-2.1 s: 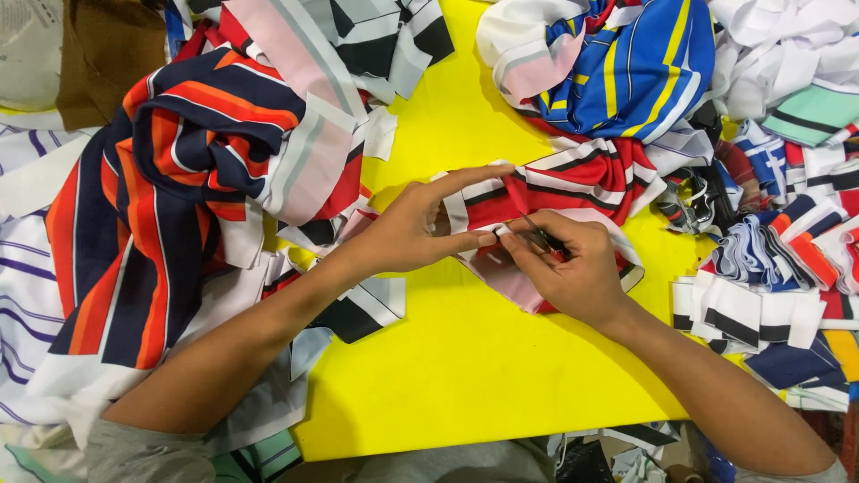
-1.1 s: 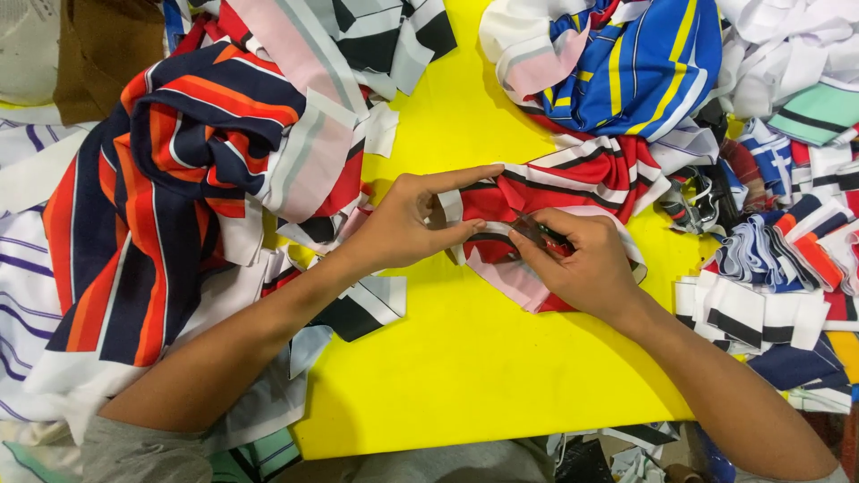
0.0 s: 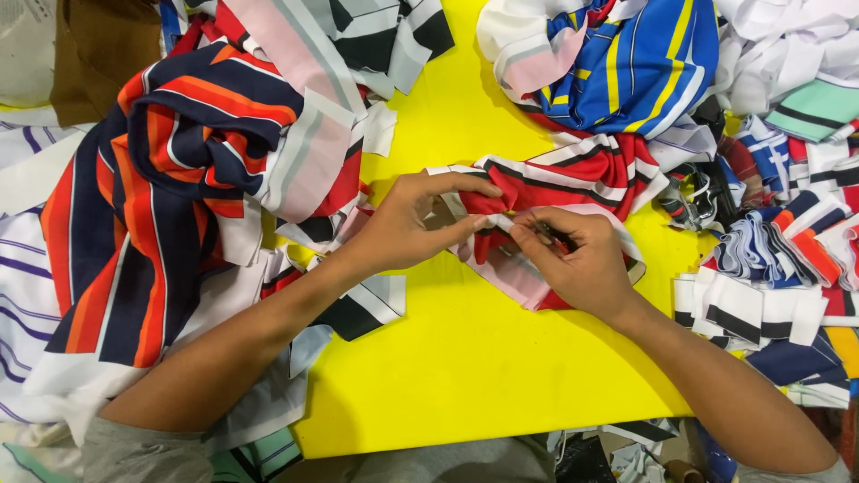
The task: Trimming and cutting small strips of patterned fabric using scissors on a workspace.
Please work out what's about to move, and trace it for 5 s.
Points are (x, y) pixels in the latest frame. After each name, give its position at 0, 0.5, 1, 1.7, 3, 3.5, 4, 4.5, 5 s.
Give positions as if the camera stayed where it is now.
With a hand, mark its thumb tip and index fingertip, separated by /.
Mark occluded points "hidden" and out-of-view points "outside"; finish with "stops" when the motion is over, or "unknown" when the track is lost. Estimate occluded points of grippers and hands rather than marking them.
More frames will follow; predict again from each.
red and black thread snips: (553, 239) (544, 240) (555, 257) (529, 236) (535, 256) stops
left hand: (488, 228)/(502, 195) (481, 226)/(494, 198) (487, 236)/(507, 208) (478, 233)/(504, 196) (479, 254)/(509, 223) (480, 254)/(509, 222) (480, 256)/(509, 223) stops
right hand: (516, 228)/(507, 229) (530, 242)/(515, 222) (539, 267)/(548, 262) (526, 243)/(515, 223) (512, 258)/(501, 243) (512, 257)/(502, 244) (511, 257)/(501, 247) (511, 256)/(501, 249) (508, 259)/(504, 261)

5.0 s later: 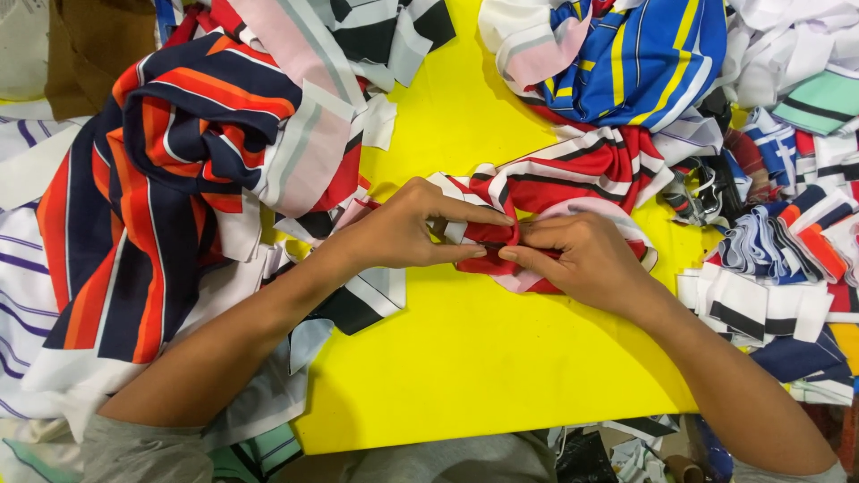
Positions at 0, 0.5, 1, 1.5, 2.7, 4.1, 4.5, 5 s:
red and black thread snips: (540, 251) (539, 252) (538, 251) (538, 252) (535, 252) (541, 240) (542, 242) (562, 240)
left hand: (485, 254)/(513, 221) (484, 256)/(513, 224) (486, 255)/(515, 224) (487, 257)/(515, 223) (485, 254)/(518, 221) (469, 223)/(502, 176) (469, 217)/(488, 174) (489, 238)/(507, 211)
right hand: (510, 254)/(506, 255) (509, 255)/(508, 258) (508, 252)/(518, 266) (507, 250)/(519, 268) (501, 253)/(499, 260) (531, 255)/(524, 228) (537, 256)/(532, 230) (550, 254)/(536, 236)

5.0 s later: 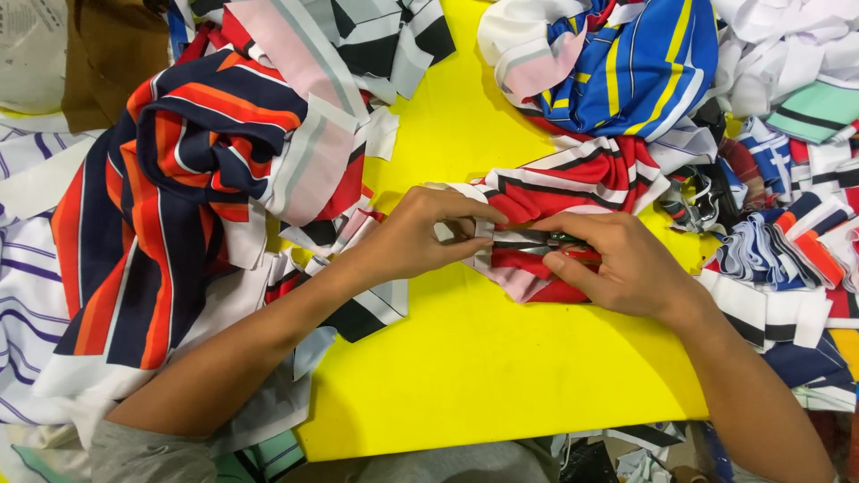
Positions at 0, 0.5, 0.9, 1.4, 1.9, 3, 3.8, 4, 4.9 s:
red and black thread snips: (561, 246) (544, 248) (539, 252) (550, 259) stops
left hand: (489, 244)/(507, 217) (481, 245)/(506, 213) (487, 261)/(517, 231) (485, 267)/(513, 240) stops
right hand: (550, 259)/(536, 242) (529, 257)/(516, 239) (527, 259)/(510, 256) (517, 258)/(523, 278) (519, 260)/(521, 281) (510, 261)/(524, 286) (505, 263)/(519, 284) stops

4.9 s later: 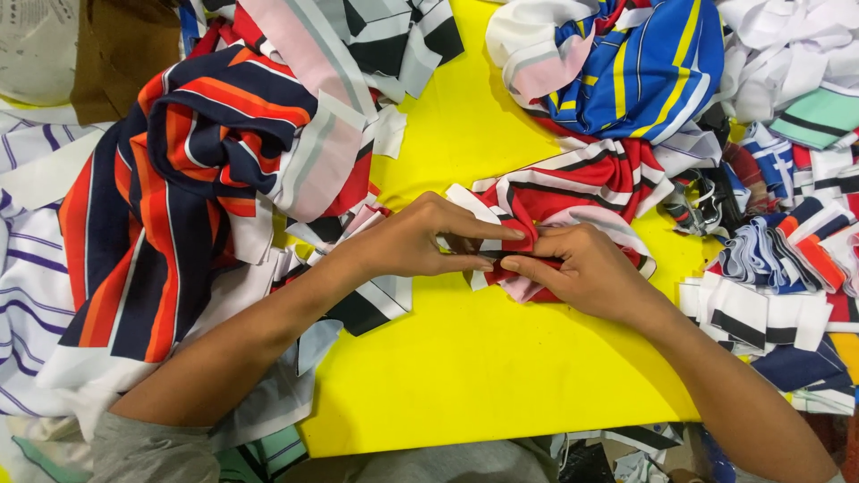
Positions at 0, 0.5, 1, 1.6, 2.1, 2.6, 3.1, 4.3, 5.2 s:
red and black thread snips: (550, 260) (550, 259) (572, 208) (581, 193) (558, 245) (545, 235) (561, 239) (576, 219) (702, 160)
red fabric with black and white stripes: (566, 190) (566, 190) (542, 181) (531, 154) (551, 172) (551, 172) (551, 172) (551, 172) (546, 180)
pink, white and red fabric strip: hidden hidden (492, 249) (495, 248) (486, 251) (496, 260) (493, 208) (525, 232) (631, 74)
left hand: (491, 270)/(523, 237) (492, 269)/(524, 233) (448, 169)/(468, 132) (459, 179)/(471, 168) (425, 147)/(445, 159) (488, 233)/(496, 166) (474, 209)/(497, 180) (513, 248)/(508, 207) (504, 240)/(514, 182)
right hand: (510, 266)/(518, 279) (510, 262)/(514, 278) (556, 213)/(554, 190) (565, 201)/(574, 186) (530, 248)/(513, 247) (528, 251)/(537, 215) (522, 246)/(524, 225) (535, 235)/(536, 228) (634, 160)/(678, 110)

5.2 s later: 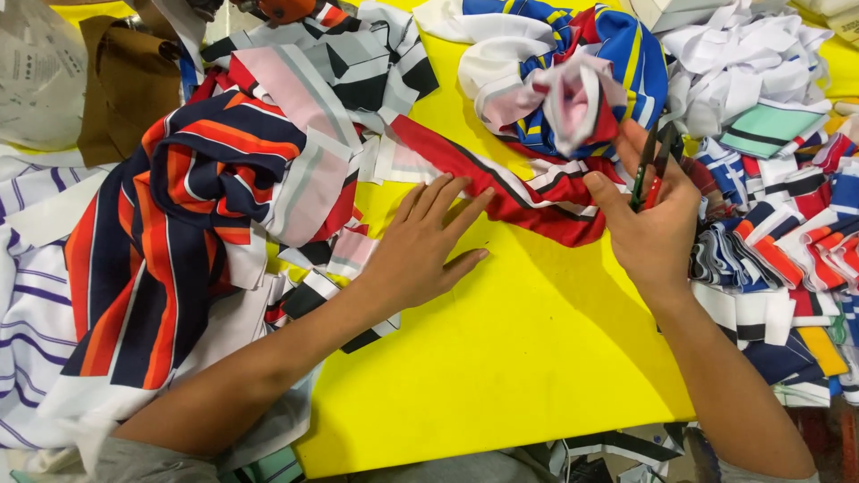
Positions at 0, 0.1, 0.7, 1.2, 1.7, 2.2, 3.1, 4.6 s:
red and black thread snips: (650, 172) (625, 196) (516, 288) (553, 225) (589, 207) (601, 210) (603, 206) (559, 218)
red fabric with black and white stripes: (517, 196) (518, 206) (471, 277) (483, 258) (450, 190) (446, 178) (489, 201) (460, 193)
pink, white and red fabric strip: (580, 101) (513, 96) stops
left hand: (483, 253)/(489, 200) (470, 239)/(480, 209) (411, 175)/(415, 171) (423, 175)/(429, 165) (343, 136)/(308, 100) (323, 118)/(315, 72) (468, 225)/(456, 181) (478, 251)/(487, 249)
right hand: (591, 174)/(626, 129) (571, 190)/(615, 140) (504, 301)/(492, 284) (545, 239)/(543, 213) (561, 221)/(550, 203) (561, 224)/(565, 207) (554, 227)/(562, 207) (550, 226)/(544, 223)

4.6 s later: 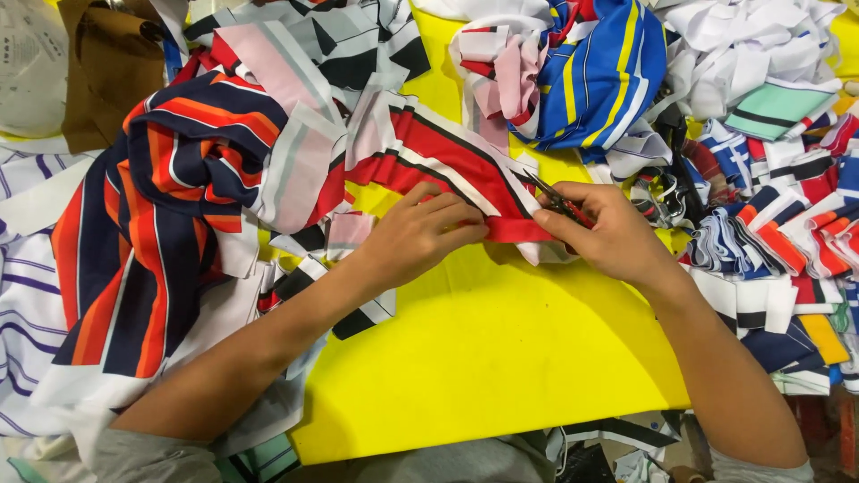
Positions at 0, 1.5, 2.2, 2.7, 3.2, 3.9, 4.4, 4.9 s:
red and black thread snips: (558, 203) (568, 196) (560, 209) (569, 199) (555, 230) (560, 214) (571, 216) (568, 228)
red fabric with black and white stripes: (456, 177) (460, 177) (469, 203) (447, 197) (452, 206) (448, 211) (461, 226) (458, 234)
left hand: (475, 237)/(484, 234) (479, 249)/(495, 227) (472, 237)/(478, 183) (466, 204)/(449, 190) (478, 214)/(452, 205) (508, 194)/(508, 197) (517, 199)/(518, 189) (519, 194)/(523, 193)
right hand: (548, 210)/(542, 207) (561, 201)/(560, 186) (532, 218)/(546, 194) (510, 214)/(543, 219) (500, 266)/(549, 260) (516, 243)/(555, 240) (524, 233)/(561, 236) (530, 255)/(563, 254)

